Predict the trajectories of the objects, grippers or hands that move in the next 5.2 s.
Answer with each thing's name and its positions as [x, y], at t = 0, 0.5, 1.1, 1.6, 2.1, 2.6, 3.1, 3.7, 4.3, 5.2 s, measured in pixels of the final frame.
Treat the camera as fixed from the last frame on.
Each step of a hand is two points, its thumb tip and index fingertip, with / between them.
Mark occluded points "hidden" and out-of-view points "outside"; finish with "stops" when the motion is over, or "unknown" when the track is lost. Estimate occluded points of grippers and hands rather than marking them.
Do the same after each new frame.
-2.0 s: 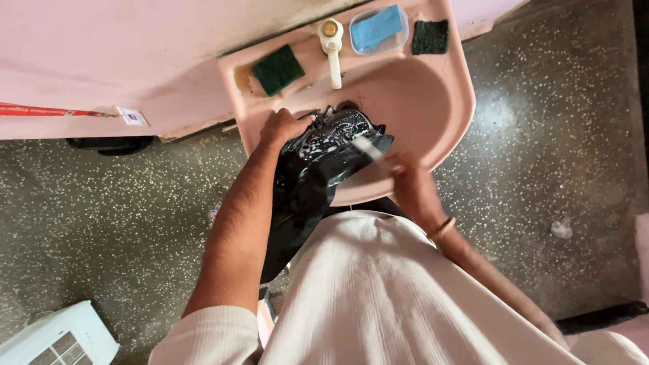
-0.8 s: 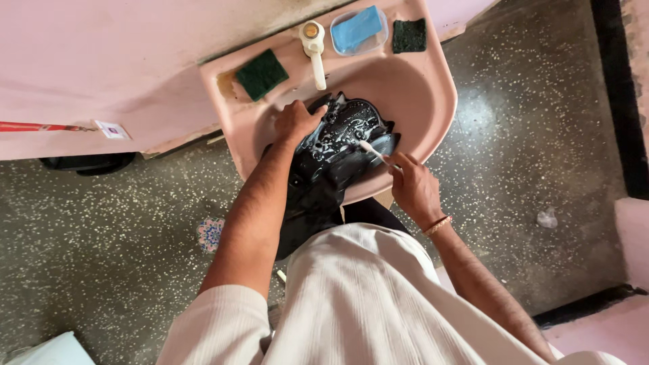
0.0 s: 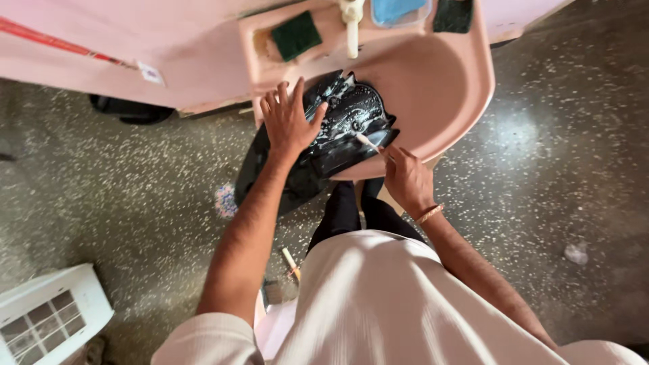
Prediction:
black molded plastic housing: [307, 147] [295, 158] [288, 159] [289, 159] [288, 158] [287, 157] [290, 153] [293, 159] [299, 144] [301, 134]
white toothbrush: [380, 151] [348, 166] [331, 174] [328, 170] [327, 168] [325, 180] [334, 180] [358, 175] [335, 170] [362, 147]
left hand: [323, 105]/[299, 79] [331, 192]/[318, 136] [325, 182]/[321, 142] [324, 180]/[321, 140] [324, 179]/[322, 140] [326, 181]/[322, 141] [327, 180]/[324, 143] [318, 189]/[322, 153] [328, 156]/[322, 130] [328, 140]/[319, 114]
right hand: [387, 157]/[383, 151] [363, 172]/[358, 165] [346, 172]/[338, 169] [346, 164]/[336, 165] [341, 163]/[332, 163] [339, 179]/[336, 175] [342, 187]/[340, 186] [358, 188]/[358, 181] [353, 179]/[351, 172] [371, 157]/[371, 150]

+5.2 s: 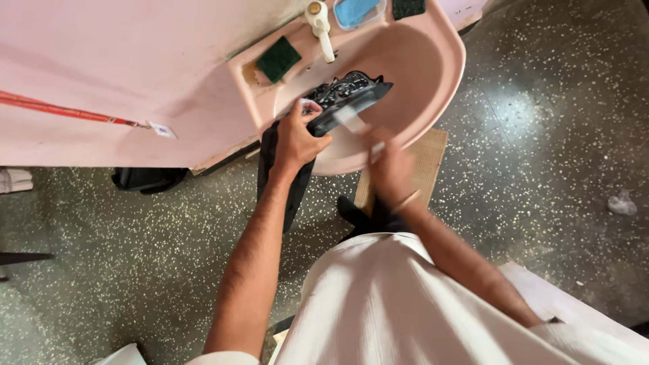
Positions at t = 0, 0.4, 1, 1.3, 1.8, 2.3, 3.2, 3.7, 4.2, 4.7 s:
black molded plastic housing: [302, 132] [305, 128] [305, 124] [308, 124] [321, 129] [320, 136] [321, 139] [324, 140] [321, 140] [313, 140]
white toothbrush: [362, 131] [371, 120] [399, 100] [409, 106] [405, 98] [405, 87] [404, 89] [411, 94] hidden hidden
left hand: [329, 132]/[315, 108] [326, 130]/[313, 110] [324, 129]/[309, 114] [323, 128]/[305, 114] [341, 143]/[327, 132] [347, 162]/[335, 133] [351, 165]/[337, 137] [353, 168]/[341, 141] [355, 163]/[338, 138] [353, 158]/[345, 123]
right hand: [373, 138]/[371, 131] [388, 122]/[385, 117] [407, 99]/[404, 105] [413, 108]/[411, 105] [415, 101]/[410, 99] [411, 90]/[411, 89] [409, 88]/[408, 88] [416, 95]/[414, 96] [397, 128]/[399, 128] [378, 137]/[388, 126]

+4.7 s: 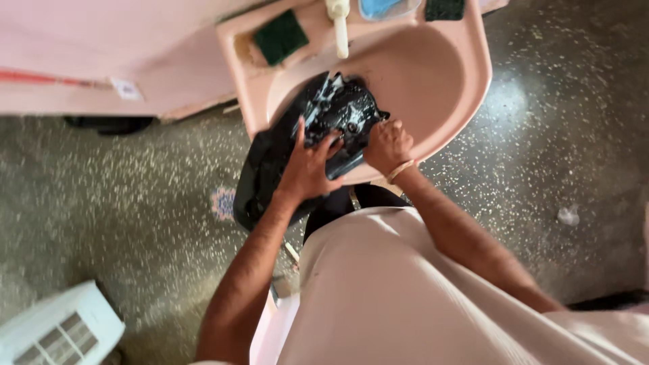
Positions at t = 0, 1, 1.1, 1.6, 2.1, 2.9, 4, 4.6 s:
black molded plastic housing: [302, 148] [295, 148] [292, 148] [299, 146] [303, 147] [302, 154] [310, 161] [320, 169]
white toothbrush: hidden [379, 128] [378, 128] [371, 129] [364, 130] [351, 132] [337, 112] [344, 116]
left hand: [342, 174]/[339, 137] [336, 178]/[325, 134] [335, 178]/[325, 133] [341, 177]/[333, 134] [343, 181]/[333, 133] [317, 153]/[285, 122] [312, 140]/[284, 120] [317, 138]/[283, 136]
right hand: [370, 142]/[382, 131] [368, 155]/[376, 145] [374, 145]/[382, 138] [359, 139]/[369, 132] [352, 159]/[356, 151] [355, 141]/[353, 137] [344, 123]/[332, 116] [352, 122]/[348, 122]

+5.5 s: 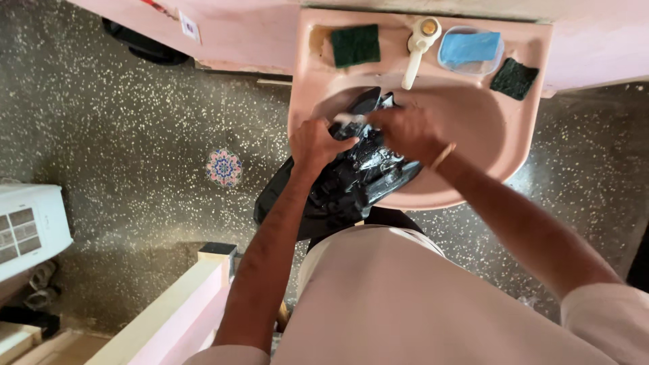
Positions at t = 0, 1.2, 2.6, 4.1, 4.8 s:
black molded plastic housing: [341, 170] [342, 173] [349, 162] stops
white toothbrush: [367, 120] [383, 102] [402, 85] [409, 110] [405, 90]
right hand: [382, 126]/[373, 120] [396, 108]/[388, 103] [413, 105]/[403, 94] [415, 118]/[412, 111] [421, 94]/[413, 88]

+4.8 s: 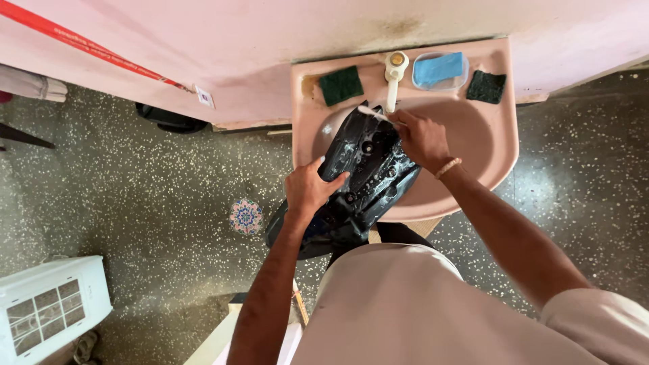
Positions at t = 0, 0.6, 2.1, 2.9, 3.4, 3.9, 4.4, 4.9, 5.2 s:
white toothbrush: [387, 119] [396, 128] [377, 129] [376, 159] [369, 166] [362, 185] [365, 161] [370, 144] [392, 149]
left hand: [347, 174]/[328, 164] [347, 174]/[323, 157] [348, 174]/[330, 164] [346, 173]/[328, 163] [346, 172]/[326, 164] [349, 180]/[325, 163] [348, 191]/[329, 166] [344, 182]/[334, 166] [358, 168]/[353, 149]
right hand: [402, 120]/[394, 116] [411, 133]/[401, 127] [389, 140]/[382, 130] [389, 168]/[377, 161] [381, 172]/[376, 167] [373, 189]/[368, 177] [374, 177]/[365, 169] [377, 155]/[368, 151] [400, 162]/[392, 153]

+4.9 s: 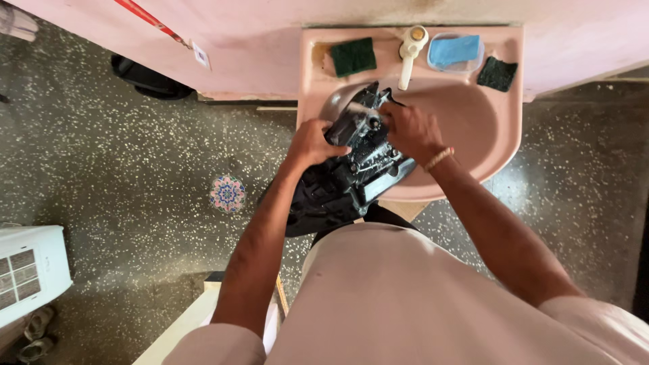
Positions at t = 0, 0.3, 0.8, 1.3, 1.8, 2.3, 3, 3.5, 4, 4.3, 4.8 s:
black molded plastic housing: [344, 166] [356, 158] [370, 159] [367, 162] [372, 161] [358, 164] [367, 159] [371, 158] [351, 172] [348, 174] [355, 176]
white toothbrush: [378, 116] [399, 123] [398, 128] [397, 131] [377, 132] [414, 142] [447, 116] [452, 123] [366, 125] [363, 120] [364, 126]
left hand: [347, 155]/[337, 139] [362, 142]/[357, 124] [373, 120]/[364, 123] [367, 114]/[362, 118] [370, 113]/[359, 116] [366, 106]/[364, 106] [354, 97]/[351, 104] [354, 90]/[358, 103] [330, 128]/[333, 131] [326, 141]/[330, 136] [333, 139]/[331, 134]
right hand: [384, 128]/[376, 123] [407, 136]/[399, 128] [410, 136]/[405, 127] [400, 138]/[397, 129] [384, 136]/[382, 129] [419, 156]/[419, 148] [448, 133]/[443, 131] [447, 140]/[445, 137] [379, 134]/[373, 125] [377, 125]/[370, 123] [385, 131]/[376, 128]

